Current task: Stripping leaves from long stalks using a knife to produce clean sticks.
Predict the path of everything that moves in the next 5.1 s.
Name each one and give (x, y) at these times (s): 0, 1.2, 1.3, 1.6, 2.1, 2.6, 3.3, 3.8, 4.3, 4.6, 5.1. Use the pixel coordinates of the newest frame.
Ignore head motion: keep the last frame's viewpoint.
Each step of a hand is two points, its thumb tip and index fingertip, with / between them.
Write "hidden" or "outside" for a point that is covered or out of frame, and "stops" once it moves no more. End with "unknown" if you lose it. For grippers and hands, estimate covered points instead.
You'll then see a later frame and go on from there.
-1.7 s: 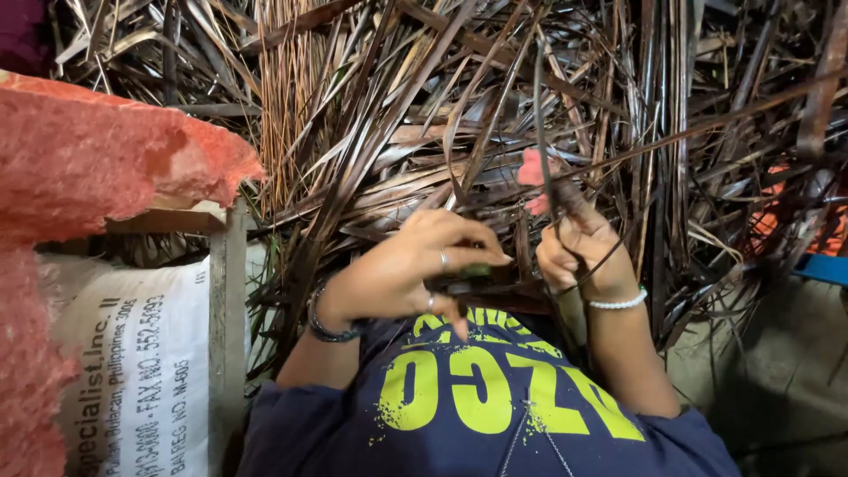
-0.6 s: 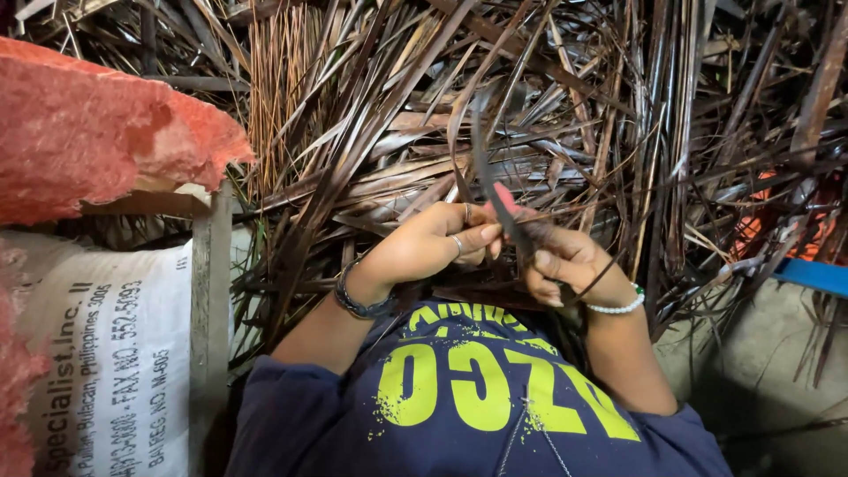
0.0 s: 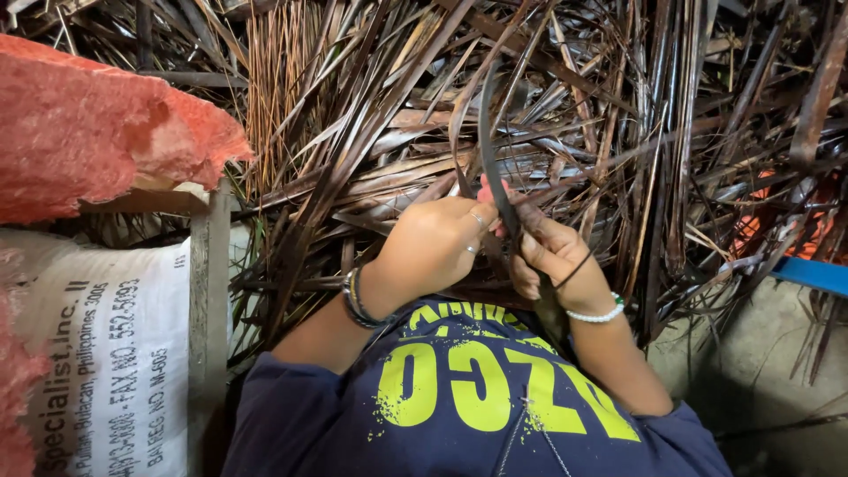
curved knife with wooden handle: (507, 215) (507, 208) (507, 209) (503, 209) (573, 172) (567, 169) (706, 139) (795, 126) (781, 142) (508, 207) (489, 218)
thin palm midrib stick: (610, 162) (592, 152) (591, 153) (610, 163) (608, 153) (602, 145) (584, 157) (581, 156) (559, 166) (555, 181) (574, 174)
left hand: (483, 222)/(488, 223) (491, 218)/(492, 206) (488, 219)/(488, 220) (484, 220)/(496, 209) (440, 232)/(451, 222) (417, 220)/(433, 212) (295, 235)/(316, 217) (274, 249)/(294, 231) (289, 239)/(307, 226) (385, 226)/(392, 223) (432, 236)/(432, 228)
right hand: (523, 243)/(506, 206) (522, 233)/(506, 205) (522, 237)/(504, 210) (524, 239)/(506, 211) (577, 197)/(567, 177) (575, 192)/(560, 160) (695, 157)/(686, 157) (831, 97)/(772, 162) (780, 136)/(734, 123) (532, 234)/(520, 202) (510, 237)/(516, 253)

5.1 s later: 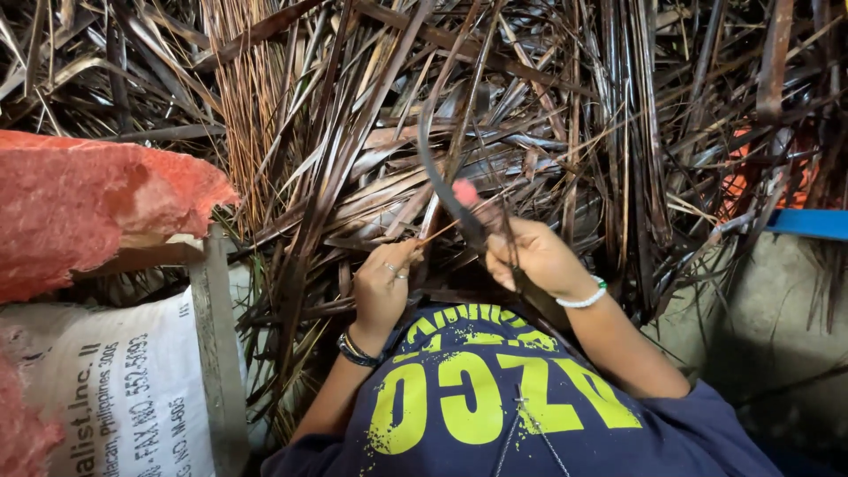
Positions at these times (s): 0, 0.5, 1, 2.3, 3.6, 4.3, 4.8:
curved knife with wooden handle: (469, 225) (602, 146) (643, 141) (581, 171) (486, 230) (824, 169) (492, 272)
thin palm midrib stick: (543, 170) (562, 148) (583, 149) (598, 152) (525, 192) (536, 183) (511, 250)
left hand: (418, 252)/(417, 243) (362, 264)/(364, 259) (355, 273)/(356, 246) (465, 238)/(474, 244) (415, 249)/(426, 267) (228, 230)/(254, 231) (179, 290)/(205, 295)
right hand: (493, 241)/(501, 256) (608, 168)/(605, 180) (637, 169)/(627, 155) (589, 194)/(589, 214) (522, 240)/(503, 204) outside/(806, 178) (525, 290)/(476, 227)

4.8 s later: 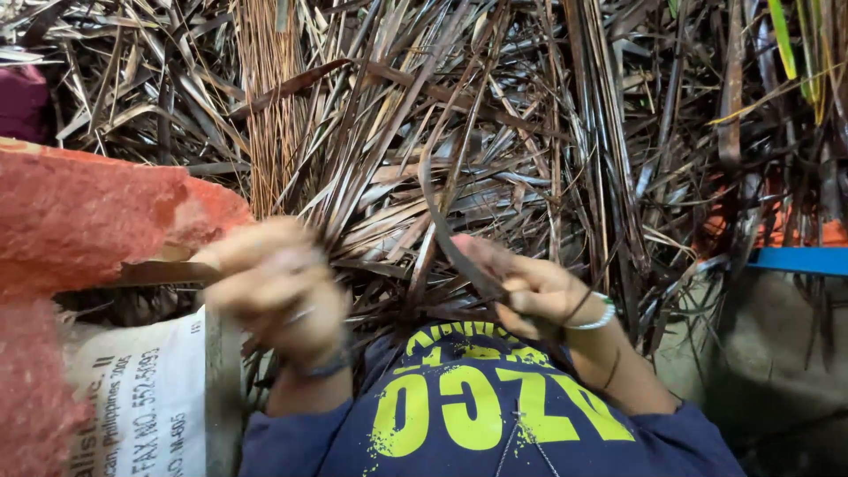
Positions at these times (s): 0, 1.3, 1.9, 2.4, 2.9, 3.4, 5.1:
curved knife with wooden handle: (477, 278) (523, 201) (574, 183) (513, 207) (641, 147) (496, 217) (492, 198)
thin palm midrib stick: (490, 252) (545, 189) (605, 172) (571, 190) (539, 184) (512, 212) hidden
left hand: (208, 269)/(229, 275) (385, 233)/(381, 238) (398, 270)/(400, 278) (483, 247)/(492, 250) (440, 264)/(455, 268) (452, 269)/(462, 281) (164, 122)/(161, 102)
right hand: (507, 294)/(464, 240) (528, 211)/(514, 184) (576, 192)/(566, 190) (528, 238)/(511, 209) (636, 159)/(630, 170) (513, 238)/(496, 205) (500, 210)/(489, 186)

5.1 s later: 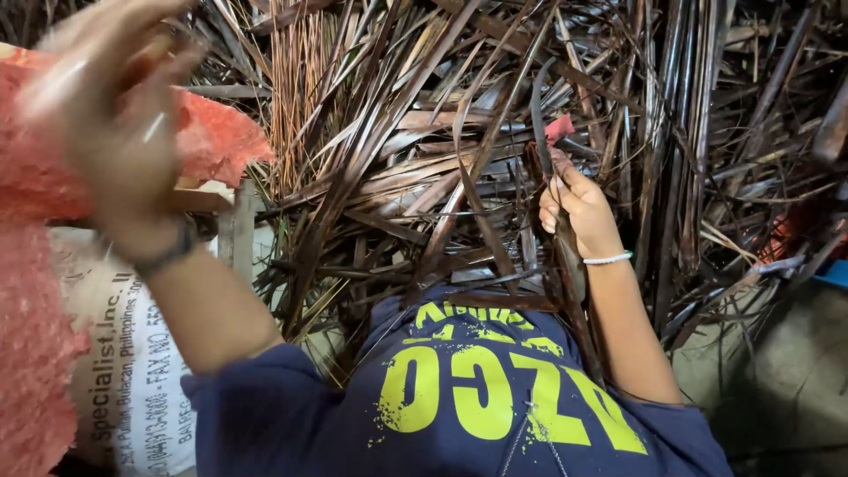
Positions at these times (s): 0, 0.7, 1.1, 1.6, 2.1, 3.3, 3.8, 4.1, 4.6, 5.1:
curved knife with wooden handle: (546, 166) (554, 163) (543, 163) (535, 167) (530, 156) (547, 171) (539, 192) (534, 206) (527, 228) (538, 222)
long brown palm leaf stalk: hidden hidden hidden hidden hidden (753, 41) (741, 136) (737, 179) (737, 199) (739, 304)
left hand: (181, 36)/(175, 10) (296, 105)/(291, 95) (551, 68)/(572, 47) (714, 286)/(684, 254) (661, 189)/(687, 132) (536, 166)/(552, 147) (537, 187)/(561, 174) (530, 199)/(540, 216) (524, 236)/(509, 243) (524, 234)/(550, 236)
right hand: (553, 181)/(545, 151) (562, 182)/(555, 165) (551, 180)/(543, 161) (541, 192)/(537, 167) (543, 185)/(538, 164) (561, 191)/(545, 167) (548, 206)/(549, 249) (550, 234)/(551, 259) (558, 250)/(540, 258) (573, 264)/(544, 261)

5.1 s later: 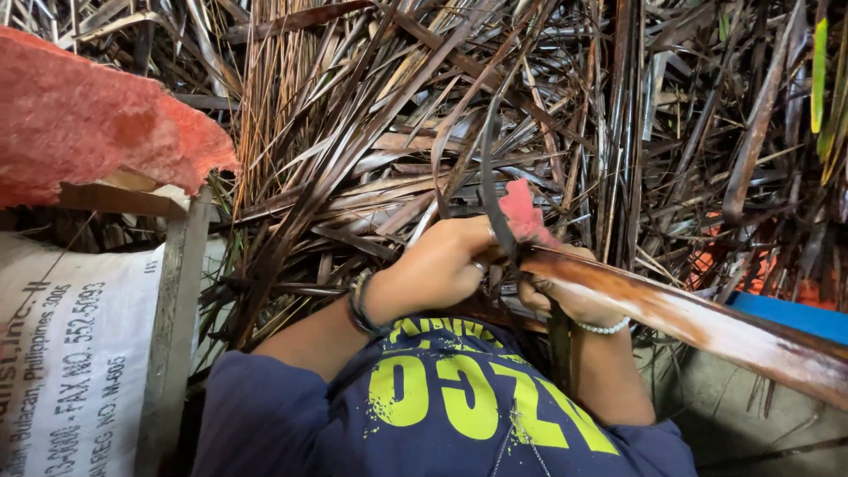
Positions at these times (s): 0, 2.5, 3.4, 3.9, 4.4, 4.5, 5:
curved knife with wooden handle: (507, 241) (784, 121) (503, 198) (511, 193) (512, 194) (514, 193) (501, 205)
long brown palm leaf stalk: (682, 315) (540, 191) (614, 154) (624, 164) stops
left hand: (497, 250)/(521, 252) (286, 223)/(292, 220) (485, 211)/(487, 190) (495, 214)/(494, 179) (492, 214)/(496, 196) (491, 217)/(499, 203) (496, 211)/(488, 203)
right hand: (538, 281)/(513, 277) (802, 95)/(805, 89) (511, 221)/(493, 209) (516, 213)/(508, 214) (517, 219)/(504, 219) (520, 220)/(507, 219) (514, 228)/(503, 239)

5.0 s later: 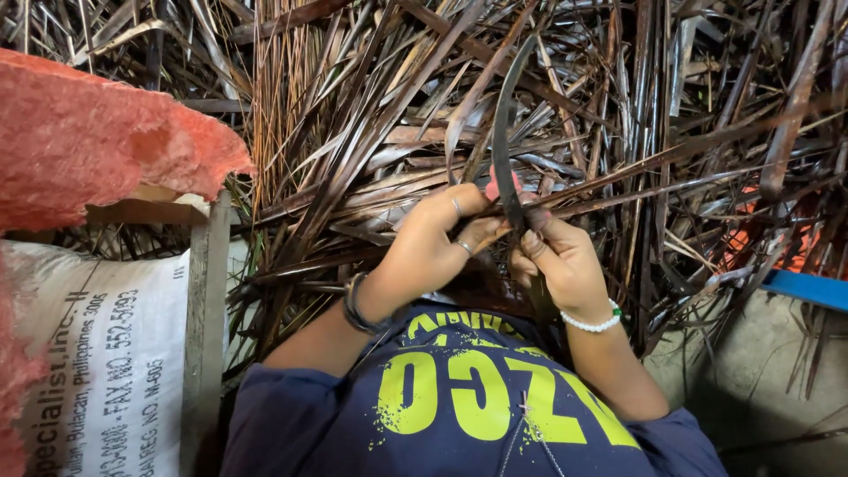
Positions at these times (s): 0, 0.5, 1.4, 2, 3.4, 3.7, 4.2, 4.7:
curved knife with wooden handle: (513, 209) (515, 203) (605, 150) (676, 136) (514, 220) (515, 222) (512, 225) (566, 198)
long brown palm leaf stalk: (643, 167) (635, 164) (570, 198) (556, 211) (640, 162) stops
left hand: (506, 221)/(498, 213) (491, 227)/(492, 210) (376, 247)/(383, 240) (268, 276)/(273, 268) (506, 224)/(512, 216) (502, 222)/(505, 221) (494, 220)/(500, 208) (457, 224)/(475, 219)
right hand: (527, 232)/(516, 244) (523, 218)/(505, 209) (610, 164)/(596, 164) (673, 140)/(661, 118) (522, 259)/(509, 224) (524, 253)/(508, 216) (524, 252)/(512, 235) (566, 219)/(554, 179)

